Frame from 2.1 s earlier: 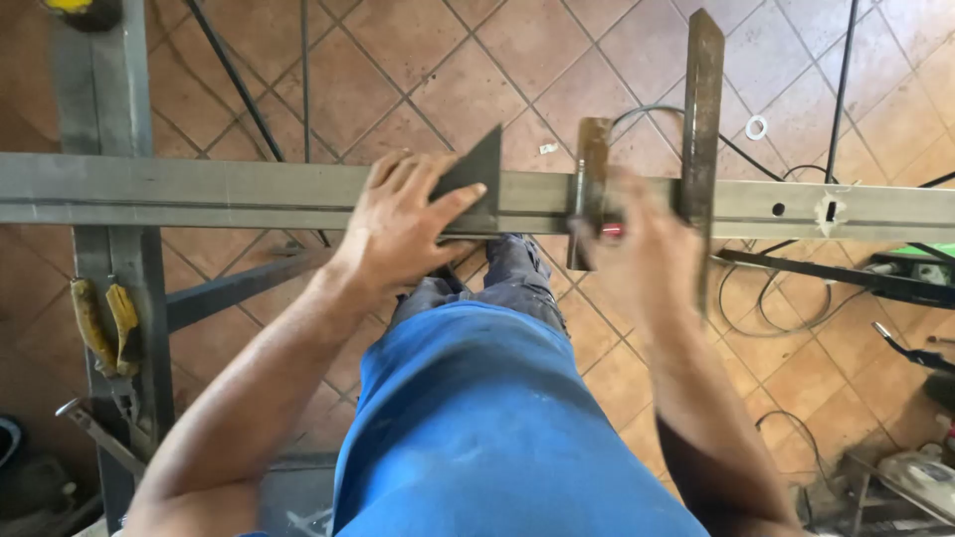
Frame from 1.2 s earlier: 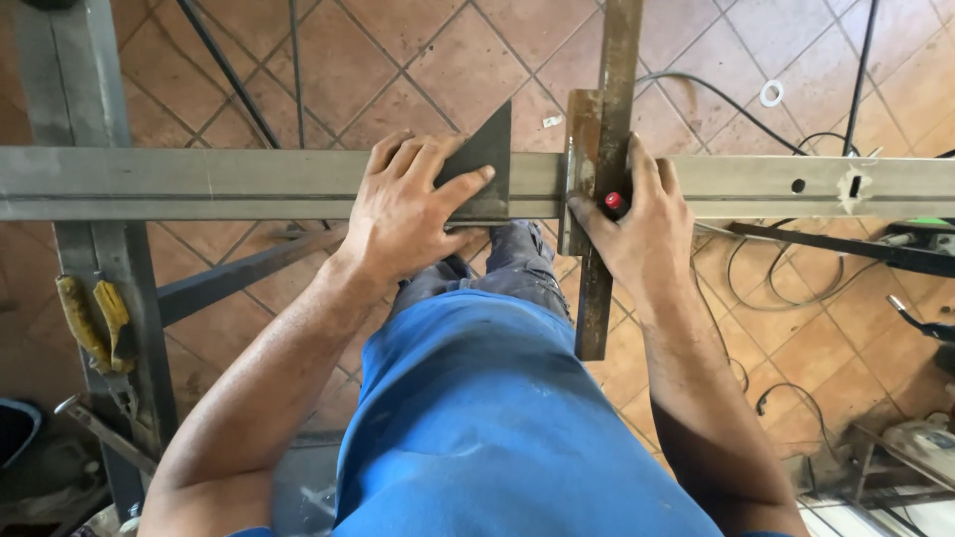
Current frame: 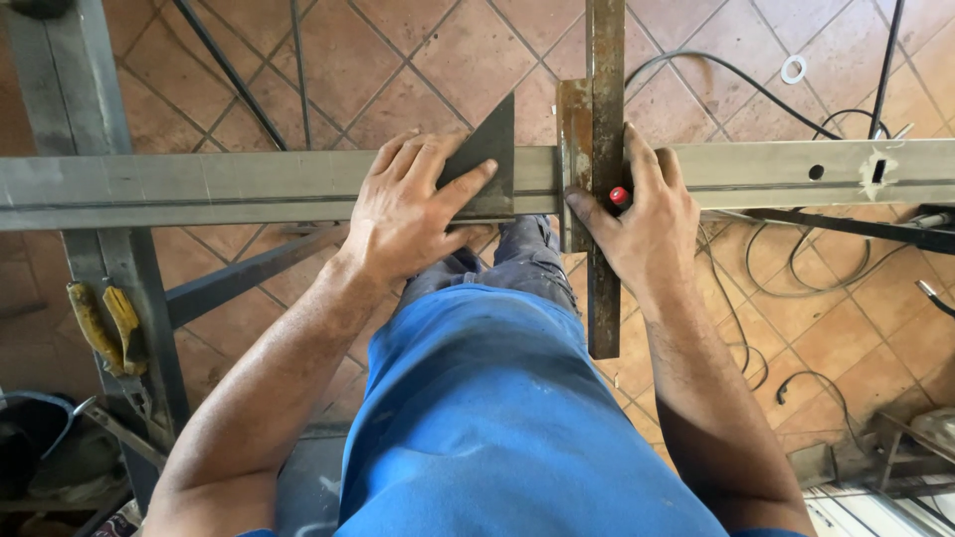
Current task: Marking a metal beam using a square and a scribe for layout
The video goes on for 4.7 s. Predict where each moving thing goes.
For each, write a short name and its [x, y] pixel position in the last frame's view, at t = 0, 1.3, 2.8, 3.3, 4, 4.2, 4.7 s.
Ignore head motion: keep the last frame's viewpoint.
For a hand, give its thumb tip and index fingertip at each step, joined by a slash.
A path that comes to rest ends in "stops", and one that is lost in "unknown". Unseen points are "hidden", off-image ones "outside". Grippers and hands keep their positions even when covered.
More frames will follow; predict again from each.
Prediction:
dark triangular metal square: [486, 164] [490, 160] [494, 152] [506, 153] [507, 149] stops
short rusty angle iron: [575, 166] [574, 164] [533, 165] [543, 165] stops
long rusty mitred metal bar: [606, 161] [606, 160] [564, 160] [573, 164] [576, 162] stops
scribe with red-tipped black handle: [618, 195] [617, 191] [562, 204] [568, 201] [645, 209] [640, 211] [673, 273]
left hand: [487, 231]/[494, 166] [484, 230]/[489, 177] [491, 211]/[511, 180] [494, 225]/[563, 193] [470, 226]/[564, 186] stops
right hand: [563, 201]/[626, 130] [567, 200]/[628, 129] [528, 202]/[585, 138] [545, 218]/[584, 141] [625, 198]/[647, 192] [617, 199]/[642, 197] [638, 255]/[655, 256]

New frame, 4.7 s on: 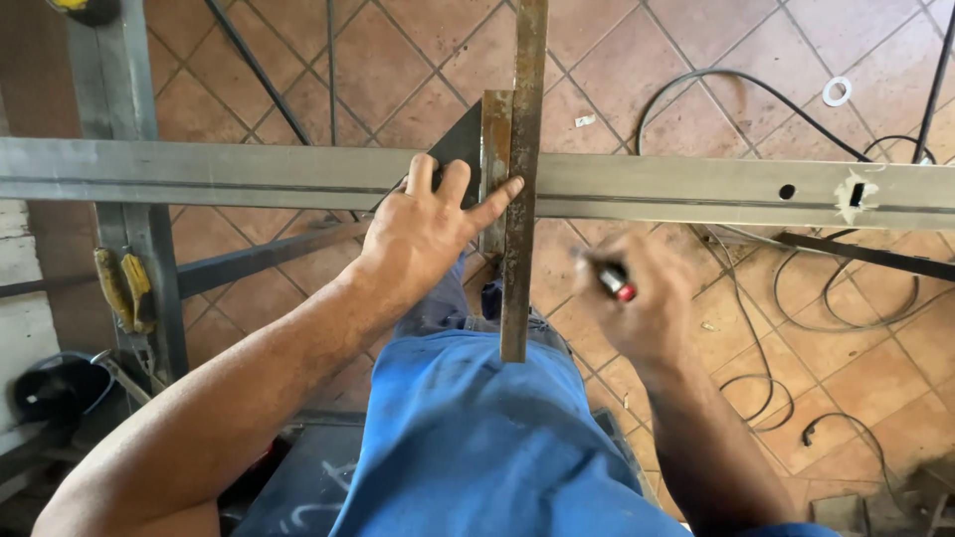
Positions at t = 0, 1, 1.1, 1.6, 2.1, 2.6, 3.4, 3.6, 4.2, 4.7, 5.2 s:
dark triangular metal square: [464, 151] [461, 151] [454, 154] [456, 165] [513, 163] [513, 165] [511, 167] [510, 166] [513, 160] [514, 154] [524, 153]
short rusty angle iron: [495, 167] [493, 172] [486, 159] [668, 168] [682, 167] [683, 161] [659, 169] [627, 177] [554, 170] [549, 167] [557, 167]
long rusty mitred metal bar: [524, 164] [524, 166] [518, 168] [700, 159] [715, 161] [716, 157] [709, 165] stops
scribe with red-tipped black handle: [612, 280] [525, 196] [552, 197] [683, 202] [728, 205] [688, 228] [650, 226] [640, 217] [578, 194] [699, 213] [628, 220]
left hand: [422, 220]/[513, 192] [450, 203]/[469, 176] [455, 209]/[451, 191] [455, 225]/[462, 160] [508, 227]/[518, 164] [514, 220]/[514, 161] [502, 226]/[512, 168] [508, 225]/[511, 169] [509, 215]/[504, 186] [482, 211]/[561, 175] [494, 212]/[552, 186]
right hand: [580, 261]/[596, 263] [490, 214]/[529, 131] [469, 211]/[507, 122] [649, 201]/[690, 136] [660, 185]/[717, 128] [642, 255]/[668, 150] [638, 219]/[653, 183] [617, 217]/[640, 174] [552, 192]/[558, 157] [729, 163]/[701, 180] [610, 214]/[625, 207]

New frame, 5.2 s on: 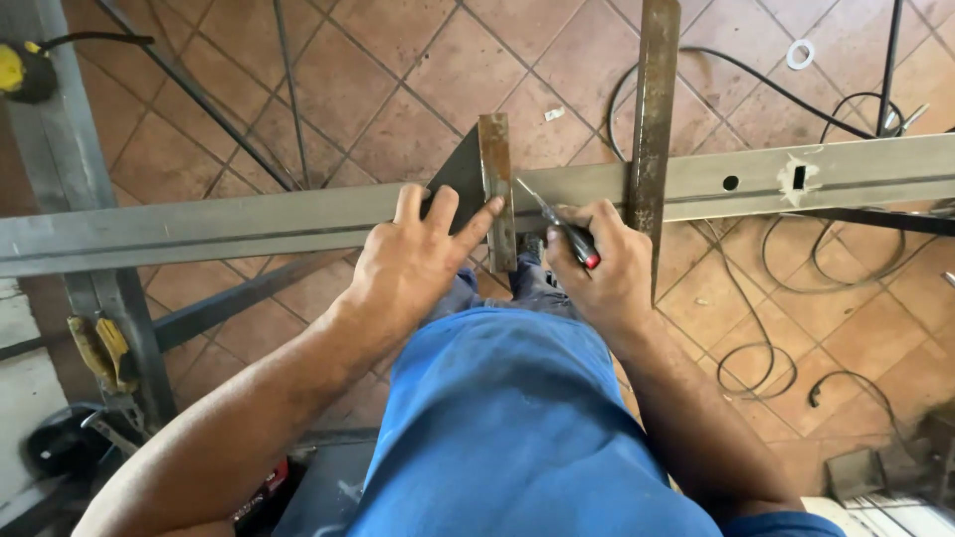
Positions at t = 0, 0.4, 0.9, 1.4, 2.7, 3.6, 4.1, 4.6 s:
dark triangular metal square: [464, 179] [463, 176] [463, 179] [462, 179] [480, 193] stops
short rusty angle iron: [497, 189] [498, 189] [498, 190] [495, 192] [558, 189] stops
long rusty mitred metal bar: [649, 167] [649, 167] [649, 167] [649, 167] [649, 167] [646, 181] [647, 181] [623, 181]
scribe with red-tipped black handle: [570, 234] [567, 227] [577, 228] [735, 225] [730, 265] [707, 199] [704, 200] [671, 200]
left hand: [444, 239]/[495, 208] [443, 241]/[494, 206] [447, 242]/[494, 209] [443, 241]/[500, 203] [482, 252]/[483, 194] [486, 252]/[486, 191] [479, 253]/[485, 192] [476, 249]/[486, 196]
right hand: [552, 231]/[566, 222] [550, 217]/[556, 213] [550, 217]/[557, 217] [719, 200]/[714, 174] [763, 222]/[746, 242] [674, 189]/[670, 177] [668, 190]/[668, 177] [635, 189]/[637, 169]

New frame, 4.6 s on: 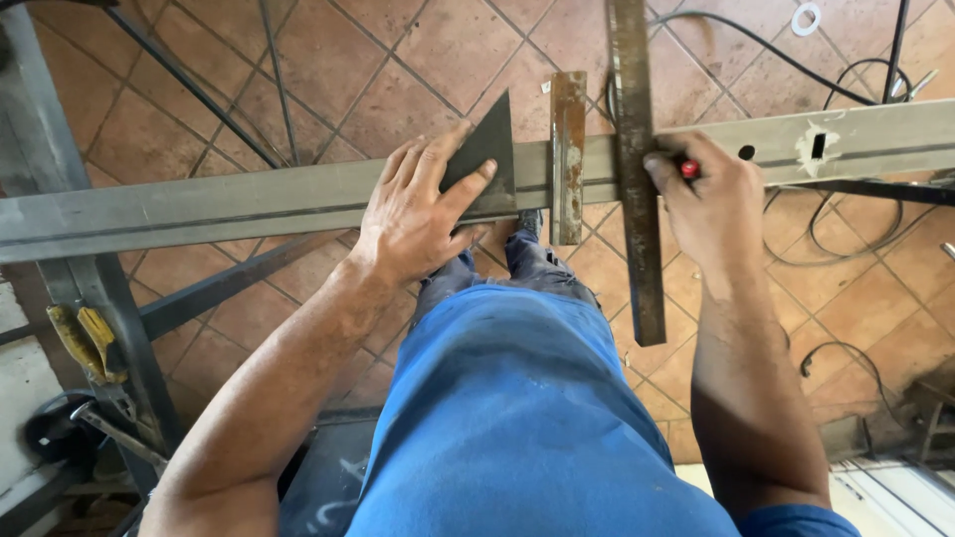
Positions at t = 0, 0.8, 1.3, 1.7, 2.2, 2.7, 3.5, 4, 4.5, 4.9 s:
dark triangular metal square: [486, 161] [483, 155] [497, 150] [507, 150] [505, 149] [505, 146] [504, 147] [511, 154] [501, 144] [489, 167]
short rusty angle iron: [567, 158] [525, 158] [533, 159] [540, 160] [542, 160] [540, 158] [539, 157] [545, 163] [541, 164] [559, 156]
long rusty mitred metal bar: [636, 149] [553, 152] [566, 156] [578, 157] [581, 155] [580, 153] [581, 156] [592, 166] [588, 190] [583, 157]
scribe with red-tipped black handle: [688, 169] [602, 171] [616, 174] [699, 191] [653, 206] [669, 253] [665, 266] [630, 278] [657, 239] [592, 204]
left hand: [480, 225]/[491, 168] [477, 210]/[484, 176] [507, 227]/[555, 180] [492, 217]/[561, 186] [486, 214]/[565, 183] [477, 216]/[562, 186] [493, 212]/[560, 188] [490, 218]/[560, 192] [491, 219]/[511, 182] [486, 229]/[485, 152]
right hand: [649, 157]/[652, 136] [563, 161]/[573, 144] [581, 168]/[584, 156] [656, 193]/[684, 162] [620, 194]/[630, 186] [638, 243]/[646, 237] [624, 256]/[634, 256] [596, 275]/[617, 252] [513, 240]/[559, 136] [553, 231]/[586, 143]

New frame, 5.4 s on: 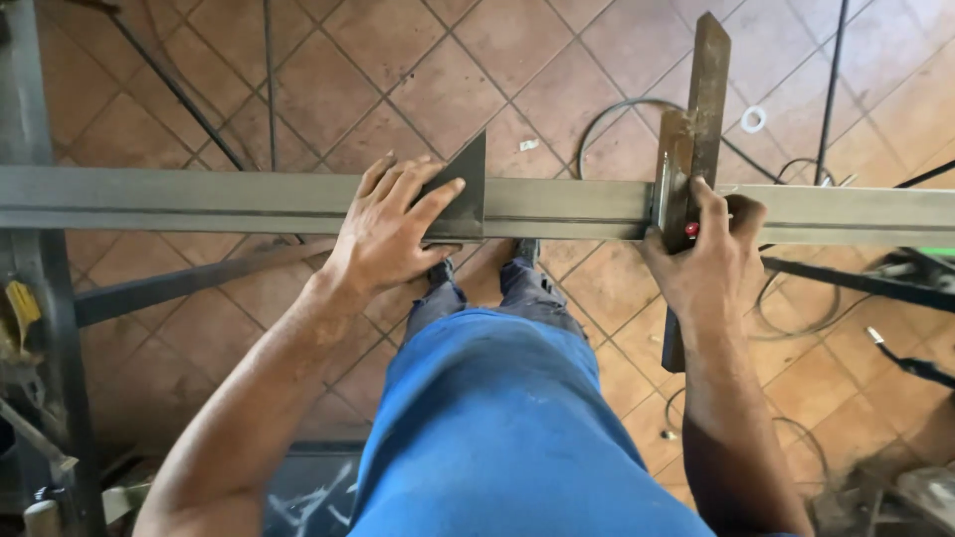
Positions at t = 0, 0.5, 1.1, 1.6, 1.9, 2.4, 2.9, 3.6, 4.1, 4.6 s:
dark triangular metal square: [460, 191] [480, 195] [405, 192] [479, 193] [480, 190] [480, 191] [480, 190] [483, 180] [487, 177] [489, 172]
short rusty angle iron: [673, 179] [667, 175] [613, 188] [585, 197] [585, 197] [585, 196] [581, 195] [517, 194] [521, 190] [521, 186]
scribe with red-tipped black handle: [692, 230] [676, 224] [620, 226] [593, 225] [592, 223] [593, 221] [595, 220] [532, 217] [693, 225] [581, 236]
left hand: [447, 252]/[460, 185] [481, 250]/[495, 178] [407, 250]/[416, 185] [476, 253]/[484, 188] [476, 250]/[483, 189] [474, 250]/[481, 189] [474, 248]/[482, 189] [479, 231]/[481, 200] [473, 231]/[525, 202] [482, 227]/[524, 198]
right hand: [655, 236]/[697, 184] [643, 226]/[680, 190] [600, 221]/[636, 196] [569, 231]/[600, 173] [567, 232]/[599, 169] [568, 230]/[600, 169] [577, 220]/[594, 170] [509, 218]/[517, 168] [686, 215]/[679, 199] [565, 229]/[578, 217]

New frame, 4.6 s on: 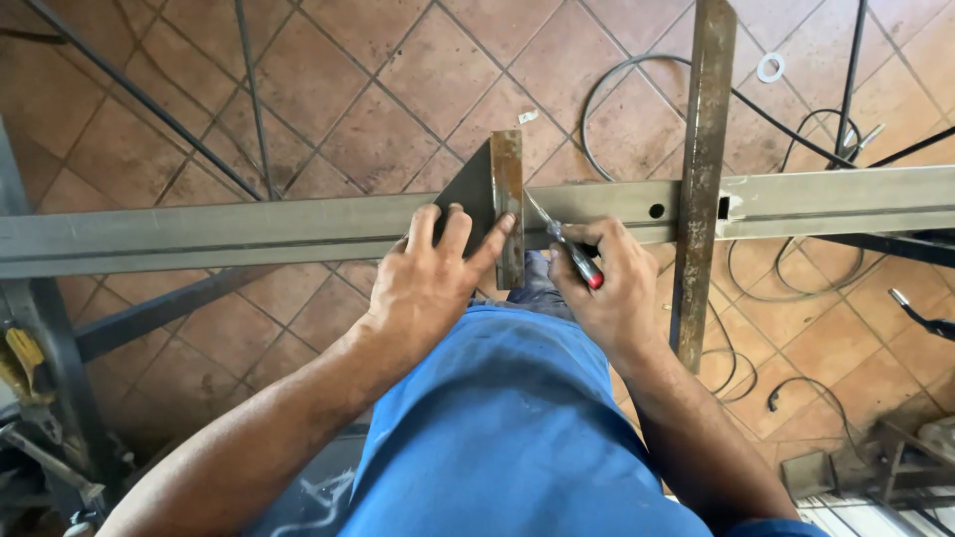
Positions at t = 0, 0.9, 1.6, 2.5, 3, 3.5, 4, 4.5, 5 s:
dark triangular metal square: [472, 194] [474, 191] [465, 208] [492, 208] stops
short rusty angle iron: [507, 206] [510, 207] [553, 205] [563, 205] stops
long rusty mitred metal bar: [700, 191] [700, 191] [700, 191] [670, 200] [671, 205] [671, 205] [671, 205] [672, 206] [643, 204]
scribe with red-tipped black handle: [575, 255] [684, 316] [565, 244] [707, 208] [709, 211] [709, 212] [710, 212] [710, 214] [680, 215]
left hand: [469, 251]/[511, 221] [497, 290]/[514, 219] [485, 268]/[462, 217] [499, 262]/[491, 198] [500, 265]/[494, 200] [498, 266]/[494, 198] [495, 269]/[496, 200] [499, 266]/[494, 200] [496, 260]/[499, 211]
right hand: [558, 248]/[571, 235] [647, 303]/[645, 283] [540, 245]/[569, 200] [689, 207]/[685, 186] [690, 205]/[689, 187] [688, 205]/[689, 183] [689, 204]/[689, 187] [691, 205]/[688, 188] [652, 213]/[658, 190]

